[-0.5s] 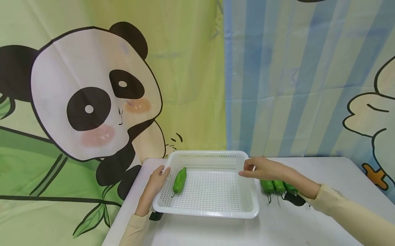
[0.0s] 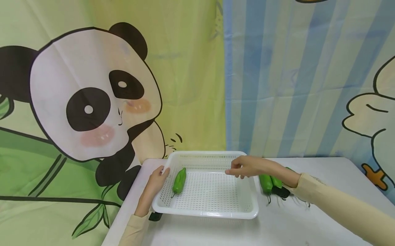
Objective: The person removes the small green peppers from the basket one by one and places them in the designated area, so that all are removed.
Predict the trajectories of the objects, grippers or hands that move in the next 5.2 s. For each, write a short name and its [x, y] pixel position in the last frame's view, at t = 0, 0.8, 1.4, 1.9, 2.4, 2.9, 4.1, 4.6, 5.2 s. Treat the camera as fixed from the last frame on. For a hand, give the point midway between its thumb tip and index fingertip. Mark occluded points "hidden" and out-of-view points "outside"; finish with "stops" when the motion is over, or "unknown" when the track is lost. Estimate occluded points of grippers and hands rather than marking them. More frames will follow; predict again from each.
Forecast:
small green pepper: [180, 181] [180, 181] [180, 181] [180, 181] [180, 181] [178, 184] [192, 177] [198, 177] [210, 175]
right hand: [229, 176] [210, 177] [195, 178] [187, 179] [180, 182] [176, 184] [189, 177] [195, 175] [208, 174]

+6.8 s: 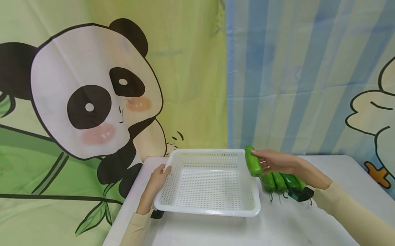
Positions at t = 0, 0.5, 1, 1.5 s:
small green pepper: [252, 162] [277, 167] [299, 171] [313, 173]
right hand: [249, 159] [276, 164] [299, 166] [311, 173]

